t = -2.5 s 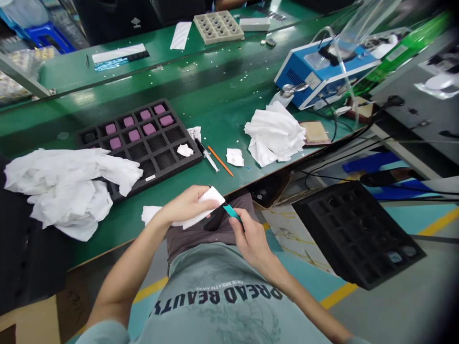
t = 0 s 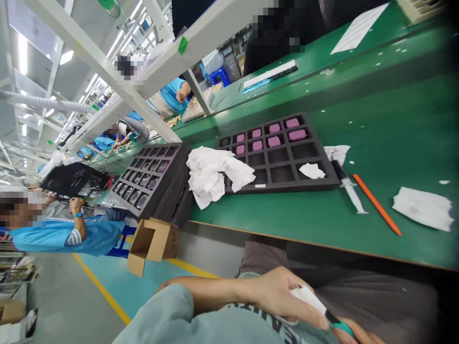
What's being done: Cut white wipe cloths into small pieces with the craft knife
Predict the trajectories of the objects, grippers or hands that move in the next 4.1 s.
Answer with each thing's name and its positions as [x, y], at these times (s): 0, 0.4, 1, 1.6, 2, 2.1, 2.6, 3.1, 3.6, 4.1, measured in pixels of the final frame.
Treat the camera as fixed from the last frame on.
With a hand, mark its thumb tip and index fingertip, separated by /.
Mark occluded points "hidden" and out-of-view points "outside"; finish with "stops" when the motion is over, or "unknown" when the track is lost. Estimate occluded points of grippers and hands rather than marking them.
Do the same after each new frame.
teal and black craft knife: hidden hidden [362, 312] [425, 317] [366, 257] [346, 239] [415, 187] outside outside [289, 210]
white wipe cloth strip: [308, 299] [316, 302] [318, 285] [298, 279] [316, 239] [314, 242] [290, 245] [321, 237] [325, 216] [271, 211]
left hand: outside/[303, 323] outside/[301, 319] [348, 311]/[312, 296] [323, 299]/[296, 288] [339, 259]/[335, 244] [342, 262]/[340, 240] [300, 250]/[299, 252] [305, 245]/[304, 241] [282, 210]/[286, 206] [251, 211]/[251, 202]

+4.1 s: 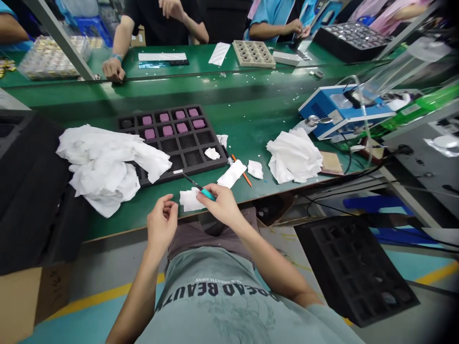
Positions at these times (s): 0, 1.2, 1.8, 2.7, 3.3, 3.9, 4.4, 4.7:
teal and black craft knife: [206, 193] [225, 207] [229, 209] [254, 202] [256, 213] [246, 226] [245, 237] [246, 247]
white wipe cloth strip: [192, 199] [207, 195] [211, 193] [236, 199] [229, 205] [223, 228] [223, 231] [219, 240]
left hand: [174, 205]/[172, 196] [199, 190]/[194, 191] [210, 194]/[204, 176] [241, 198]/[240, 192] [245, 206]/[231, 209] [233, 217]/[228, 222] [235, 236]/[226, 244] [232, 244]/[220, 254]
right hand: [199, 195]/[200, 195] [222, 212]/[218, 213] [227, 213]/[222, 208] [257, 209]/[246, 200] [253, 215]/[245, 209] [246, 228]/[237, 224] [243, 240]/[235, 233] [245, 249]/[236, 243]

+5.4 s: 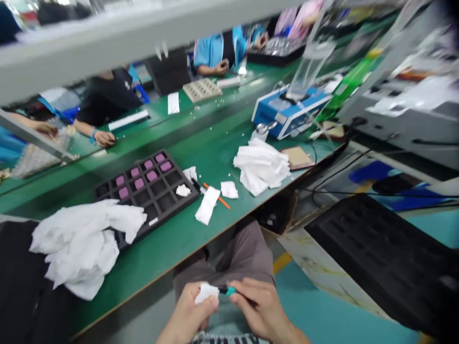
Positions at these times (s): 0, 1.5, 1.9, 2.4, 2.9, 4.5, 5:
teal and black craft knife: [232, 290] [240, 179] [239, 189] stops
white wipe cloth strip: [206, 293] [179, 258] [178, 240] [156, 247] [154, 246] [97, 285] [166, 254]
white wipe cloth strip: hidden hidden hidden [188, 234] [176, 226] [172, 248] [160, 258]
left hand: [221, 294]/[210, 303] [191, 248]/[188, 245] [174, 236]/[184, 216] [161, 241]/[169, 243] [165, 240]/[170, 242] [105, 279]/[106, 285] [168, 254]/[172, 245]
right hand: [233, 288]/[226, 289] [244, 185]/[244, 175] [188, 236]/[190, 236] [173, 237]/[182, 235] [169, 239]/[174, 233] [214, 204]/[213, 200] [210, 197]/[204, 197]

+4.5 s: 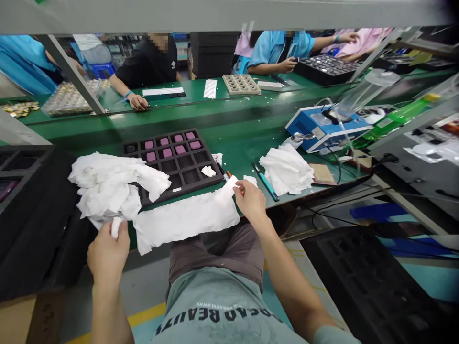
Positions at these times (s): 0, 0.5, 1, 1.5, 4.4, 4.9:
white wipe cloth strip: [116, 226] [185, 218] [203, 215] [203, 195] [82, 245] [191, 220]
white wipe cloth strip: hidden hidden [228, 174] [224, 180] [187, 220] [166, 231]
white wipe cloth strip: [186, 217] [174, 222] [174, 222] [174, 222] hidden hidden
left hand: [125, 223]/[122, 229] [188, 219]/[192, 213] [198, 219]/[209, 211] [214, 188]/[219, 193] [97, 228]/[102, 225] [175, 201]/[192, 197]
right hand: [236, 189]/[235, 186] [235, 182]/[228, 181] [243, 168]/[240, 171] [235, 169]/[236, 173] [228, 192]/[230, 184] [195, 222]/[195, 220]

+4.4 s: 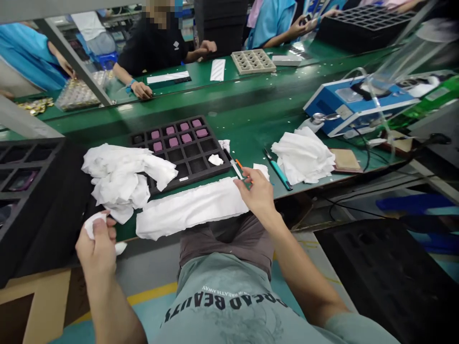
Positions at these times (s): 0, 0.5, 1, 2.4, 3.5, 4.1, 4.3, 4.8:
white wipe cloth strip: [97, 227] [196, 207] [207, 200] [216, 196] [239, 137] [192, 96] [197, 90] [189, 190]
white wipe cloth strip: [192, 207] [170, 217] stops
left hand: [108, 213]/[114, 210] [179, 188]/[197, 185] [204, 194]/[203, 193] [212, 196]/[212, 194] [193, 184]/[188, 175] [179, 170]/[216, 160] [171, 163]/[210, 145] [143, 201]/[138, 201]
right hand: [235, 180]/[237, 171] [199, 209]/[200, 207] [217, 191]/[213, 193] [212, 193]/[213, 199] outside/[245, 44] unknown

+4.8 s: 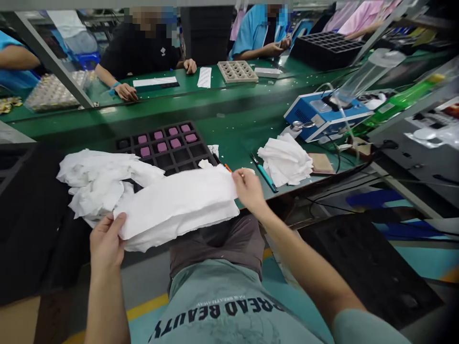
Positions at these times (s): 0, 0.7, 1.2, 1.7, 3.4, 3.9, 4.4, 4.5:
white wipe cloth strip: [179, 199] [184, 213] [206, 218] [200, 214] [238, 114] [198, 213] stops
left hand: [130, 213]/[123, 213] [175, 241]/[161, 226] [151, 230]/[149, 225] [222, 192]/[203, 154] [188, 179]/[187, 168] [164, 218]/[162, 213] [147, 213]/[141, 206] [148, 213]/[144, 207]
right hand: [235, 172]/[233, 177] [230, 215]/[224, 205] [248, 190]/[230, 192] [192, 166]/[196, 161] outside/[265, 7] [238, 191]/[240, 192] [257, 197]/[253, 197] [259, 197]/[254, 199]

